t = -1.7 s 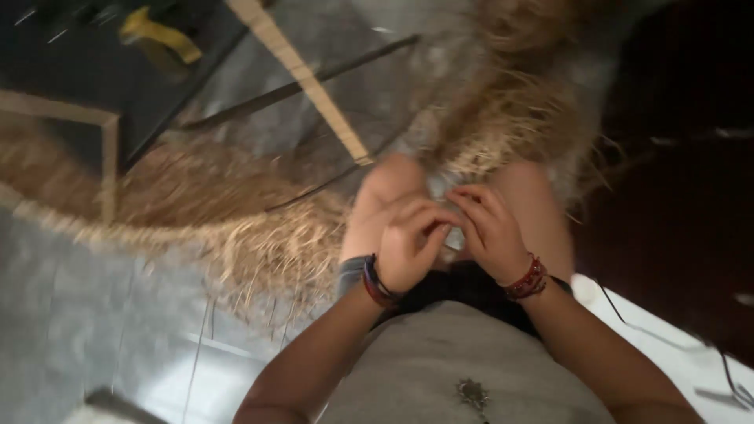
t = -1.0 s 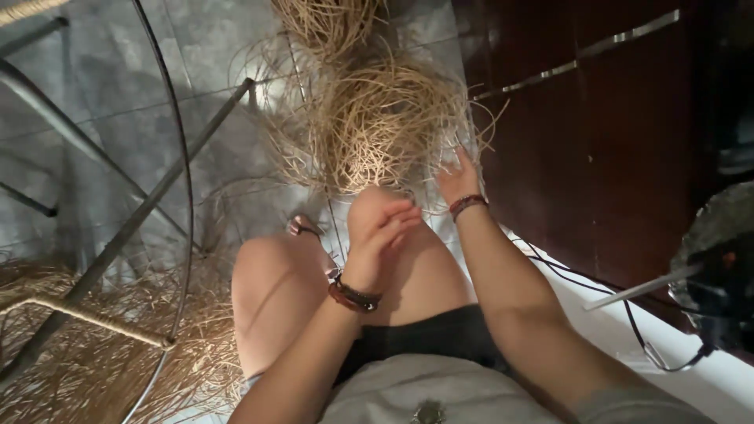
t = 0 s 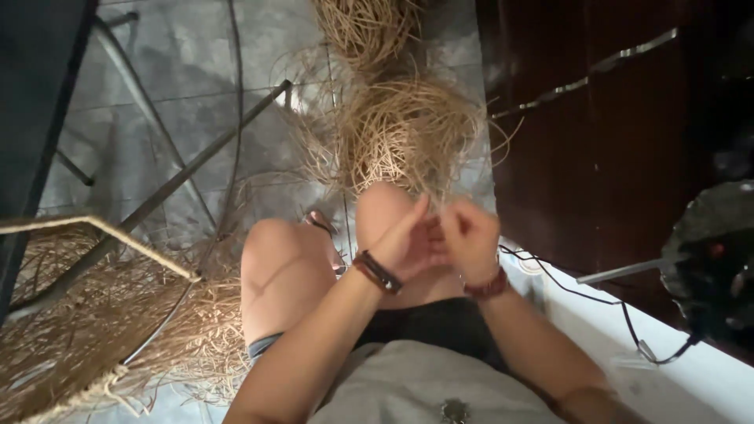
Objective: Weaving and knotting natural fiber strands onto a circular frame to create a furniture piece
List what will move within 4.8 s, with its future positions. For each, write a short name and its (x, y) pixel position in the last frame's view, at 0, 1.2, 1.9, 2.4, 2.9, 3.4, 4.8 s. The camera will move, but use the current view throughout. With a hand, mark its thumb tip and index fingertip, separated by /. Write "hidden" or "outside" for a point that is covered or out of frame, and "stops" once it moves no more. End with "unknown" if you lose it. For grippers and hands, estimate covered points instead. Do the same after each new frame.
tan fiber strand: (441, 203) (366, 202) (419, 146) (399, 211) (331, 183) (349, 178) (208, 352)
left hand: (429, 191)/(454, 217) (396, 203)/(414, 196) (357, 182)/(398, 188) (386, 228)/(402, 229) (345, 217)/(377, 213) (380, 287)/(379, 258) (182, 386)/(207, 360)
right hand: (445, 208)/(444, 224) (387, 274)/(386, 297) (506, 196)/(475, 192) (417, 218)/(390, 199) (357, 276)/(353, 282) (377, 200)/(363, 211) (260, 371)/(301, 379)

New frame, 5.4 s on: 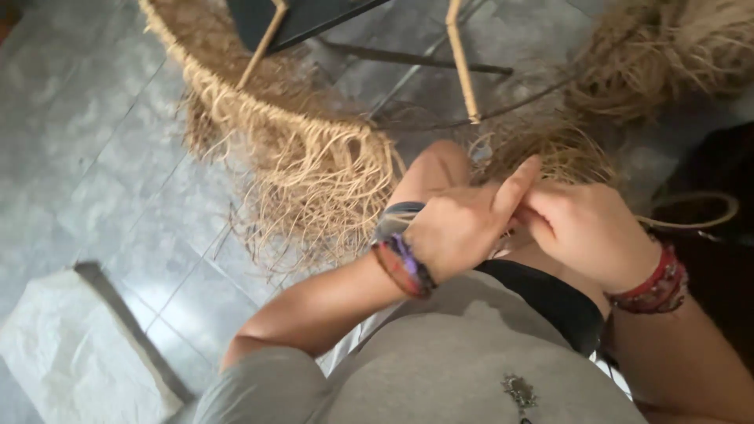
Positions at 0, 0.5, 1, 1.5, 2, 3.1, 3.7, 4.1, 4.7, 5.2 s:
tan fiber strand: (518, 212) (495, 184) (486, 184) (488, 163) (491, 162) (489, 165) (486, 183) (481, 176) (476, 189) (492, 192)
left hand: (512, 217)/(527, 172) (379, 208)/(367, 201) (383, 202)/(387, 205) (474, 204)/(467, 209) (403, 185)/(398, 197) (477, 197)/(452, 210) (450, 200)/(444, 199) (418, 197)/(409, 201) (439, 198)/(430, 201) (449, 211)/(440, 208)
right hand: (523, 213)/(525, 219) (534, 193)/(533, 190) (546, 179)/(544, 188) (517, 198)/(506, 160) (619, 169)/(622, 177) (536, 174)/(529, 165) (511, 185)/(510, 185) (537, 173)/(533, 169) (501, 192)/(501, 208) (530, 173)/(535, 169)

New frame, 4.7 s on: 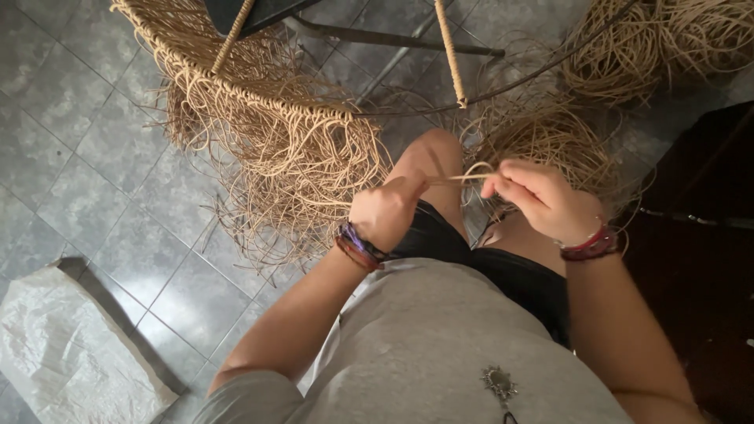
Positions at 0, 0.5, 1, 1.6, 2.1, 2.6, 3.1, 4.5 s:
tan fiber strand: (464, 177) (482, 180) (460, 183) (483, 180) (466, 175) (456, 180) (464, 189) (461, 179)
left hand: (427, 186)/(418, 190) (437, 200)/(428, 196) (414, 188)/(402, 194) (468, 190)/(464, 185) (452, 189)/(441, 193) (428, 201)/(432, 204) (392, 193)/(416, 177) (393, 184)/(413, 173)
right hand: (490, 180)/(490, 197) (521, 159)/(525, 155) (496, 193)/(493, 189) (511, 197)/(510, 186) (484, 176)/(473, 189) (463, 191)/(460, 189) (499, 189)/(500, 188) (509, 163)/(473, 172)

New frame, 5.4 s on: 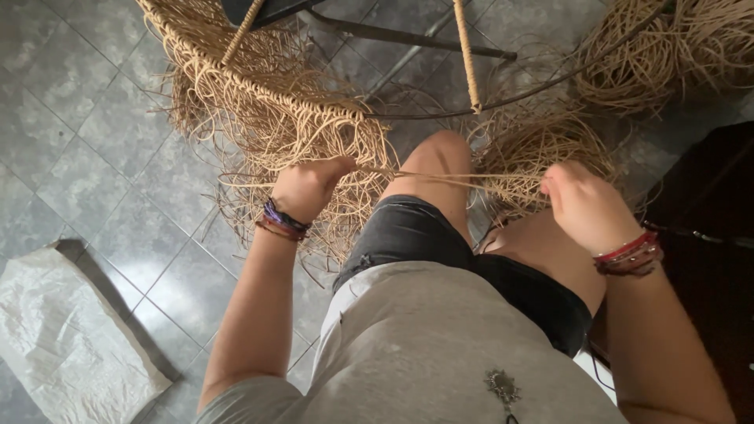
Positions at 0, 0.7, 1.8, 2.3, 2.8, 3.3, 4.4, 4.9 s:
tan fiber strand: (442, 178) (439, 184) (438, 199) (428, 213) (402, 101) (436, 145) (428, 153) (421, 150)
left hand: (341, 168)/(354, 164) (348, 182)/(359, 189) (377, 216)/(383, 221) (317, 158)/(304, 157) (407, 160)/(406, 140) (428, 162)/(428, 161) (428, 168)/(418, 153) (426, 191)/(424, 194)
right hand: (553, 186)/(548, 189) (538, 196)/(550, 207) (508, 190)/(514, 207) (481, 212)/(476, 215) (437, 100)/(428, 97) (434, 147)/(435, 120) (439, 150)/(435, 152) (427, 149)/(432, 145)

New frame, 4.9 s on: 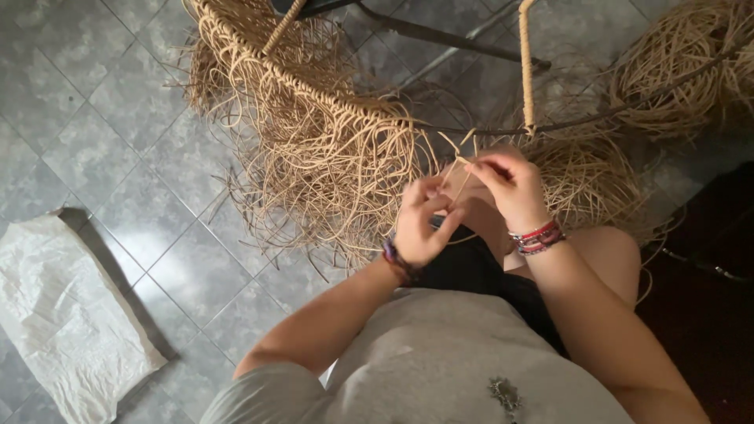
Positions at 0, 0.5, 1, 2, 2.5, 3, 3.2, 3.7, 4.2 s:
tan fiber strand: (461, 167) (453, 170) (447, 168) (438, 175) (432, 172) (431, 170) (424, 170) (423, 165) (436, 155)
left hand: (463, 212)/(458, 212) (442, 196)/(444, 209) (456, 198)/(457, 208) (422, 228)/(418, 223) (432, 196)/(416, 202) (380, 228)/(376, 227) (418, 188)/(414, 156) (384, 153)/(408, 150) (377, 52)/(386, 91)
right hand: (467, 167)/(471, 162) (470, 155)/(471, 158) (459, 160)/(463, 167) (436, 171)/(437, 161) (437, 169)/(434, 160) (437, 167)/(434, 161) (424, 170)/(419, 166) (435, 169)/(427, 160) (447, 171)/(435, 179)

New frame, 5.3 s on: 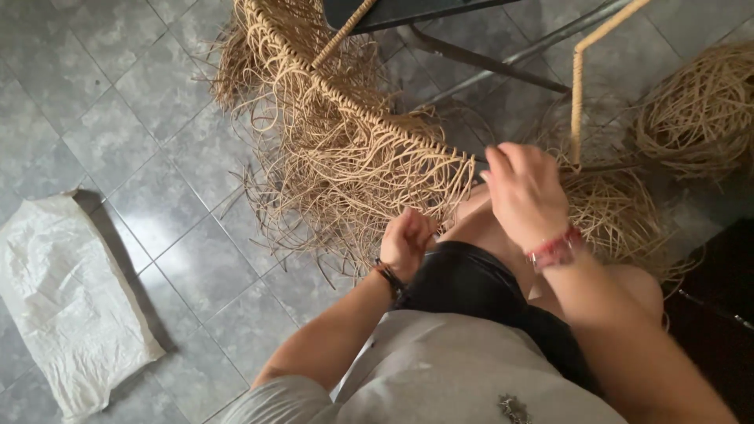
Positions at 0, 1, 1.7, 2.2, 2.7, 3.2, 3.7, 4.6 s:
tan fiber strand: hidden hidden hidden hidden (662, 268) (734, 306) (708, 312) (742, 340)
left hand: (405, 204)/(408, 233) (537, 224)/(557, 246) (682, 231)/(677, 238) (658, 216)/(653, 223) (655, 223)/(650, 230) (710, 278)/(693, 307) (701, 335)/(690, 348) outside
right hand: (482, 170)/(484, 149) (567, 227)/(563, 197) (653, 278)/(659, 268) (610, 260)/(612, 264) (649, 264)/(653, 264) (699, 315)/(702, 310) (696, 307)/(671, 286) (716, 357)/(704, 372)

